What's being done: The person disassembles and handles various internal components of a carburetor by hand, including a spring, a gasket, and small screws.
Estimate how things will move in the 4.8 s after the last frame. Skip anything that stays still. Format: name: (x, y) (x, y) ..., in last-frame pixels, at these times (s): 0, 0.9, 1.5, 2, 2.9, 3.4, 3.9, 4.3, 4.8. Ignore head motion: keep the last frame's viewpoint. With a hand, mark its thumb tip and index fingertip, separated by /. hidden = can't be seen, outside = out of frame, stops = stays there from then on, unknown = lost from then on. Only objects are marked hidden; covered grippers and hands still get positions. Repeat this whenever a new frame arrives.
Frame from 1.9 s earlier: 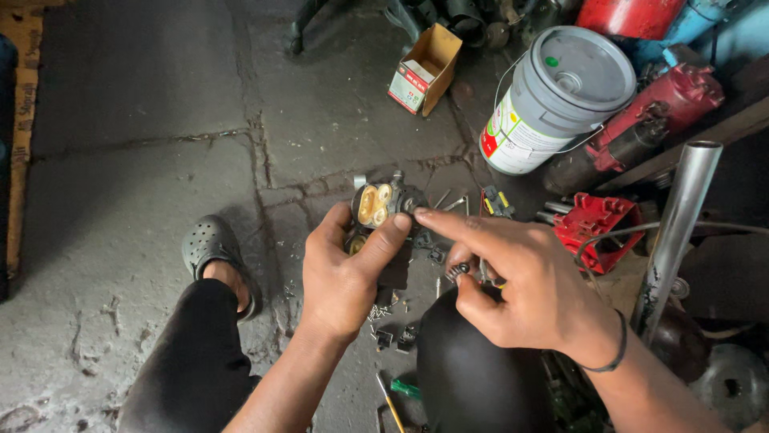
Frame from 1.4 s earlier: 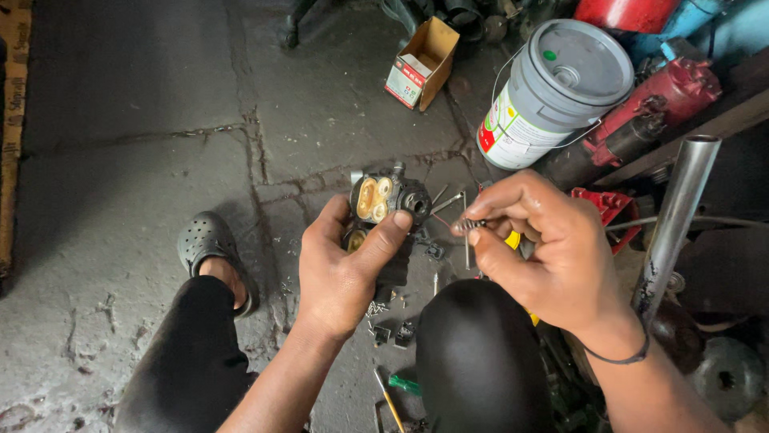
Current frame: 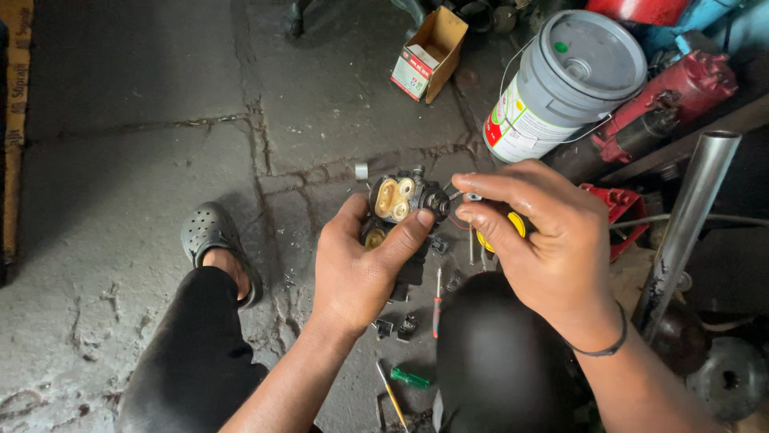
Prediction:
black carburetor body with yellowish valve plates: (400, 214) (404, 209) (404, 211) (406, 203) (409, 206) (407, 193) (386, 219) (362, 223) (349, 212)
small metal coil spring: (471, 197) (464, 180) (436, 194) hidden hidden hidden hidden hidden hidden
left hand: (424, 217)/(402, 220) (413, 203)/(413, 211) (412, 205)/(413, 217) (409, 203)/(410, 221) (415, 201)/(413, 213) (422, 196)/(403, 194) (386, 201)/(396, 196) (334, 183)/(385, 190) (315, 184)/(371, 180)
right hand: (458, 212)/(462, 178) (469, 194)/(453, 168) (444, 213)/(439, 185) (443, 208)/(433, 182) (449, 210)/(427, 182) (458, 203)/(435, 159) (422, 193)/(399, 153) (454, 193)/(428, 155) (453, 196)/(436, 173)

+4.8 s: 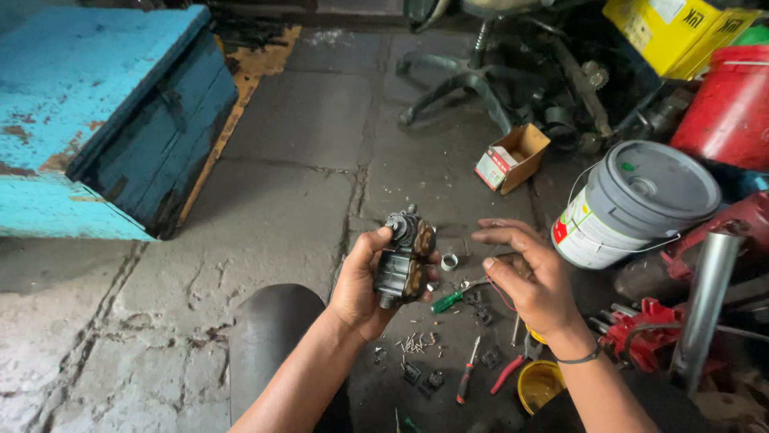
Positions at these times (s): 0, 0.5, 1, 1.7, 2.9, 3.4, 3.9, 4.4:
black carburetor body with yellowish valve plates: (404, 256) (405, 266) (407, 266) (405, 274) (411, 267) (441, 271) (452, 275) (455, 275)
left hand: (384, 230)/(426, 237) (398, 248)/(413, 251) (400, 248)/(413, 255) (407, 247)/(416, 260) (412, 242)/(425, 253) (441, 277)/(438, 273) (459, 256)/(465, 260) (449, 244)/(467, 258)
right hand: (490, 264)/(479, 243) (435, 268)/(422, 233) (431, 275)/(419, 238) (445, 290)/(437, 252) (520, 260)/(522, 235) (481, 281)/(482, 254) (487, 269)/(488, 241) (482, 269)/(483, 243)

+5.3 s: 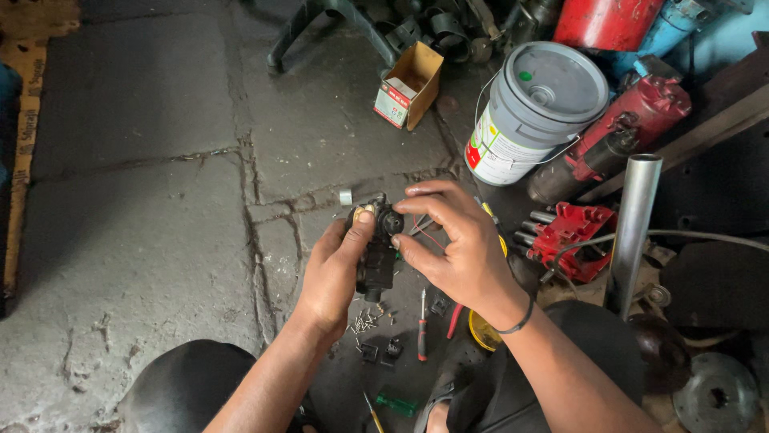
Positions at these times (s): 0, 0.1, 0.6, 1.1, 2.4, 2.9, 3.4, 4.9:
black carburetor body with yellowish valve plates: (376, 248) (376, 248) (377, 251) (382, 254) (373, 257) (369, 257) (367, 247) (335, 232)
left hand: (363, 216)/(378, 225) (362, 215)/(378, 227) (366, 217)/(379, 226) (385, 232)/(386, 241) (370, 237)/(375, 244) (369, 233)/(373, 238) (362, 220)/(376, 232) (298, 206)/(343, 213)
right hand: (399, 241)/(402, 209) (398, 243)/(402, 207) (401, 245)/(401, 210) (404, 248)/(410, 215) (407, 252)/(408, 213) (403, 255)/(404, 215) (393, 246)/(393, 209) (398, 221)/(399, 201)

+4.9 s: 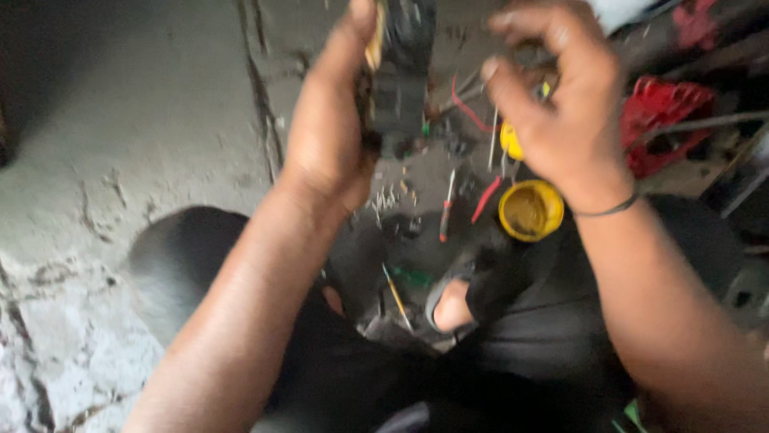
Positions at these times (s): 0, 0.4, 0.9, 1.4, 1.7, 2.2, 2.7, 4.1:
black carburetor body with yellowish valve plates: (399, 72) (323, 106) (351, 90) (381, 74) (448, 62) (587, 118) (471, 67) (439, 80)
small black plastic cover: (412, 225) (412, 225) (412, 225) hidden hidden hidden (614, 39) outside
left hand: (353, 18)/(411, 45) (238, 33)/(336, 65) unknown
right hand: (488, 68)/(498, 33) (454, 103)/(478, 100) (416, 182)/(426, 169) (417, 209)/(412, 190) (393, 171)/(387, 153) (477, 127)/(478, 104) (572, 60)/(592, 7) (498, 51)/outside

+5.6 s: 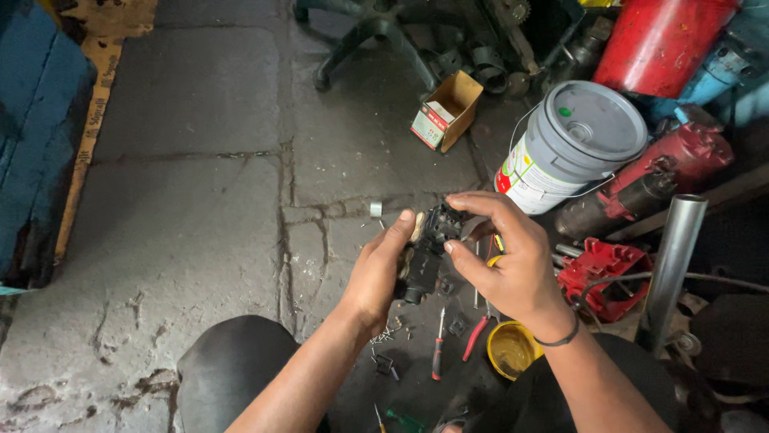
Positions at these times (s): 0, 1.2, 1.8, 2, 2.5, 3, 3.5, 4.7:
black carburetor body with yellowish valve plates: (424, 253) (417, 255) (408, 253) (411, 258) (417, 283) (417, 299) (421, 296) (407, 287)
small black plastic cover: (446, 225) (436, 229) (430, 236) (428, 242) (406, 267) (386, 280) (410, 293) (375, 275)
left hand: (404, 214)/(432, 234) (398, 213)/(430, 234) (432, 253)/(416, 238) (428, 259)/(420, 240) (387, 283)/(437, 257) (363, 286)/(428, 276) (408, 315)/(437, 251) (341, 275)/(428, 250)
right hand: (453, 244)/(458, 201) (441, 252)/(447, 206) (433, 262)/(448, 202) (429, 271)/(446, 207) (435, 287)/(437, 229) (409, 313)/(423, 245) (434, 304)/(423, 242) (454, 311)/(456, 216)

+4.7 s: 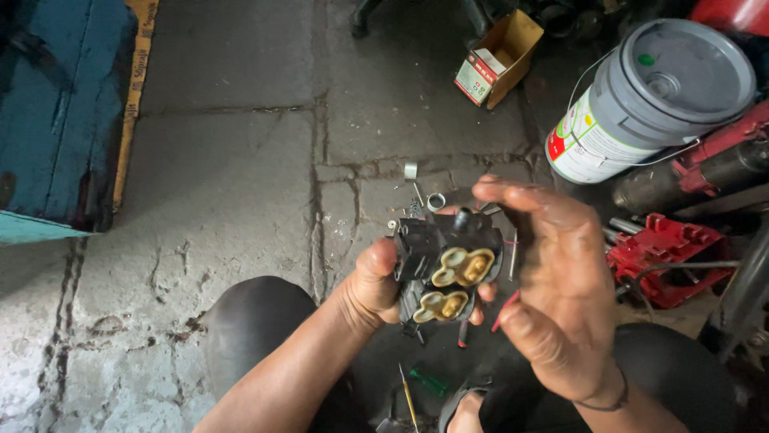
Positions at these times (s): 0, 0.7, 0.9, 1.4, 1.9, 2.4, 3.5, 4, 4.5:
black carburetor body with yellowish valve plates: (447, 265) (428, 224) (431, 217) (379, 200) (321, 193) (336, 173) (344, 161) (345, 173) (343, 184)
small black plastic cover: (411, 249) (394, 196) (399, 189) (368, 178) (337, 167) (306, 156) (319, 145) (317, 157) (316, 164)
left hand: (375, 248)/(472, 223) (343, 186)/(464, 190) (357, 184)/(461, 183) (329, 172)/(391, 176) (238, 185)/(308, 170) (287, 148)/(339, 151) (310, 149)/(343, 150) (305, 140)/(347, 148) (307, 147)/(342, 152)
right hand: (511, 308)/(518, 190) (478, 263)/(492, 189) (478, 257)/(491, 186) (503, 201)/(520, 173) (449, 199)/(456, 194) (442, 279)/(440, 282) (423, 297)/(425, 292) (425, 295)/(428, 296) (445, 290)/(445, 293)

